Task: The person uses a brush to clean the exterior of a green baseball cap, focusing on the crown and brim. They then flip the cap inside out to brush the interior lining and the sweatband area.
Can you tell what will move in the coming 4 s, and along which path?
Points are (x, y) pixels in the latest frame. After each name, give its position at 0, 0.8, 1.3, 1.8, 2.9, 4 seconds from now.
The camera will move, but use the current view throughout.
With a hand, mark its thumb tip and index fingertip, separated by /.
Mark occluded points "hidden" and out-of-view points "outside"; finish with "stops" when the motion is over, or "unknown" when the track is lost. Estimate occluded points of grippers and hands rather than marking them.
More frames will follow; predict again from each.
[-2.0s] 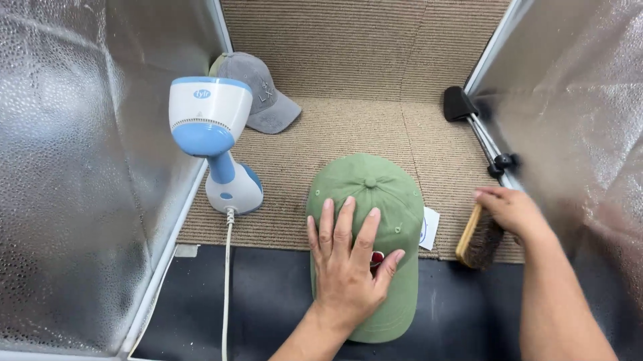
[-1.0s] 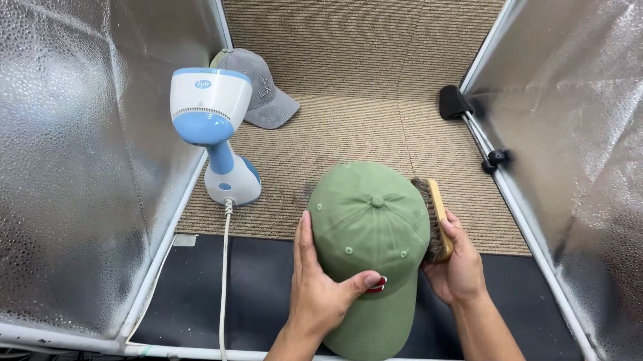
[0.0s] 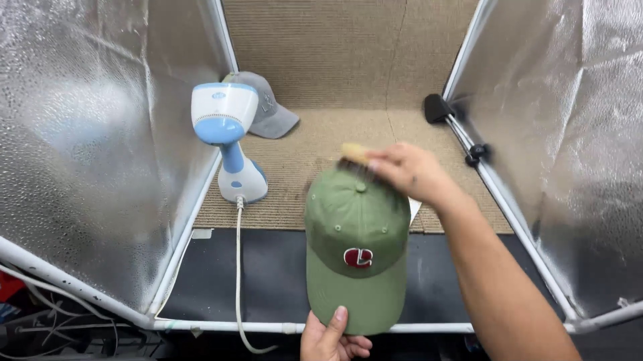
wooden bristle brush: (366, 160) (394, 169) (377, 164) (359, 158) (419, 201) (394, 175)
right hand: (371, 165)/(366, 155) (376, 172)/(372, 171) (379, 187)/(380, 189) (358, 151)/(354, 152) (424, 196)/(411, 185) (406, 175)/(404, 162)

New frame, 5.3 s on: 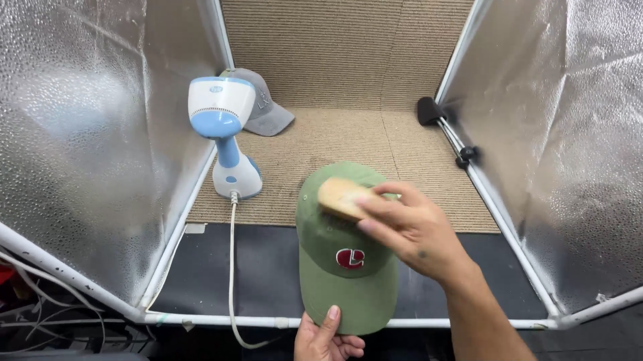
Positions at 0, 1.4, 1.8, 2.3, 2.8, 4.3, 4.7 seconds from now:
wooden bristle brush: (351, 200) (388, 201) (321, 193) (366, 178) (295, 193) (332, 188) (330, 175)
right hand: (367, 225)/(360, 205) (375, 228)/(408, 194) (351, 276)/(354, 237) (331, 260)/(366, 213) (334, 257)/(370, 211) (342, 260)/(371, 213) (341, 260)/(371, 215)

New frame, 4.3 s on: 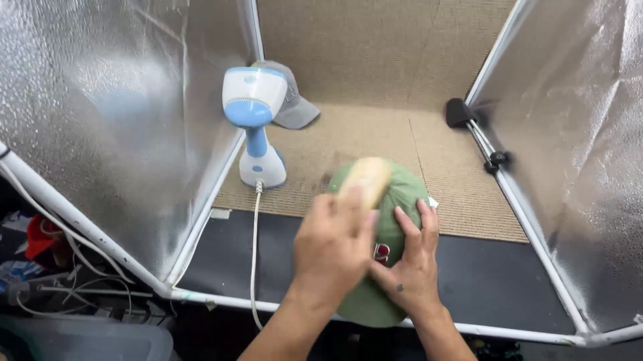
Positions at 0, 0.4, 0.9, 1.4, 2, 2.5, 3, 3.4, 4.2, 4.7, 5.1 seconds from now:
wooden bristle brush: (362, 188) (359, 175) (336, 182) (336, 154) (369, 146) (353, 160) (360, 159) (371, 155) (388, 157) (339, 168) (336, 174)
left hand: (366, 215)/(356, 187) (366, 196)/(359, 179) (335, 194)/(324, 183) (346, 174)/(336, 160) (366, 156)/(359, 151) (353, 152)/(349, 157) (359, 157)/(352, 166) (365, 156)/(363, 159) (383, 157)/(380, 150) (341, 163)/(333, 165) (341, 164)/(332, 166)

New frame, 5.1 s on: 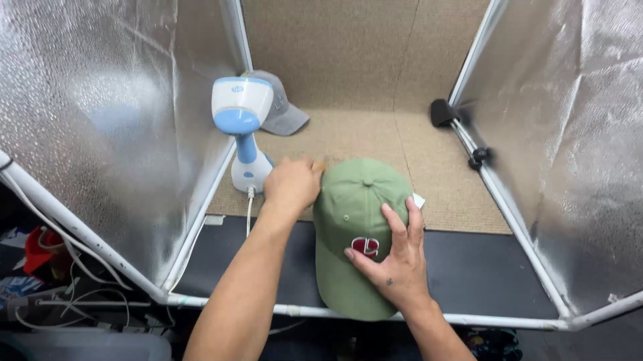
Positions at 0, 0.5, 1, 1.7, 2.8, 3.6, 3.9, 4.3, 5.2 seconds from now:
wooden bristle brush: (320, 168) (314, 178) (308, 193) (307, 195) (339, 154) (325, 168) (375, 166) (344, 154) (385, 158)
left hand: (324, 159)/(316, 162) (311, 187)/(306, 184) (310, 210)/(303, 201) (304, 199)/(299, 206) (341, 164)/(334, 157) (320, 194)/(314, 180) (366, 175)/(364, 165) (341, 149)/(335, 161) (396, 235)/(374, 211)
right hand: (349, 252)/(383, 206) (348, 251)/(382, 206) (349, 250)/(384, 205) (347, 233)/(382, 204) (348, 234)/(382, 204) (348, 235)/(383, 206) (349, 235)/(383, 206) (350, 235)/(384, 206) (384, 162)/(380, 161)

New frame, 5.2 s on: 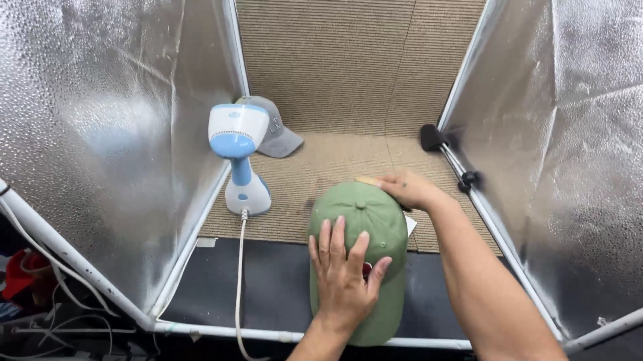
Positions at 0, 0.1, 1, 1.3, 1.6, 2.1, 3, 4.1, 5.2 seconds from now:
wooden bristle brush: (376, 183) (409, 215) (374, 183) (384, 177) (399, 201) (412, 218) (411, 227) (366, 179) (390, 200)
left hand: (388, 261)/(367, 237) (388, 259)/(365, 236) (344, 212)/(340, 211) (340, 196)/(335, 197) (339, 182)/(344, 180) (338, 182)/(343, 180) stops
right hand: (375, 188)/(371, 187) (380, 197)/(381, 203) (373, 179)/(372, 183) (388, 174)/(385, 170) (408, 220)/(406, 203) (423, 217)/(421, 202) (410, 232)/(415, 214) (374, 184)/(367, 175) (396, 216)/(397, 196)

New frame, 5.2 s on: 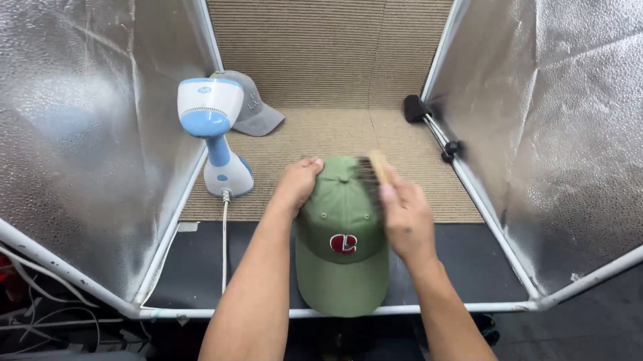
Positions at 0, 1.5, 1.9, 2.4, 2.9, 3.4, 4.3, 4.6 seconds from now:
wooden bristle brush: (375, 178) (384, 180) (388, 185) (416, 187) (331, 209) (296, 204) (342, 243) (366, 274)
left hand: (320, 164)/(322, 162) (322, 163)/(321, 162) (324, 165)/(322, 162) (305, 163)/(303, 156) (352, 228)/(321, 190) (311, 219)/(295, 194) (325, 261)/(331, 236) (339, 284)/(355, 263)
right hand: (381, 194)/(382, 174) (400, 198)/(407, 177) (398, 208)/(401, 184) (408, 209)/(435, 180) (393, 238)/(386, 207) (333, 163)/(322, 162) stops

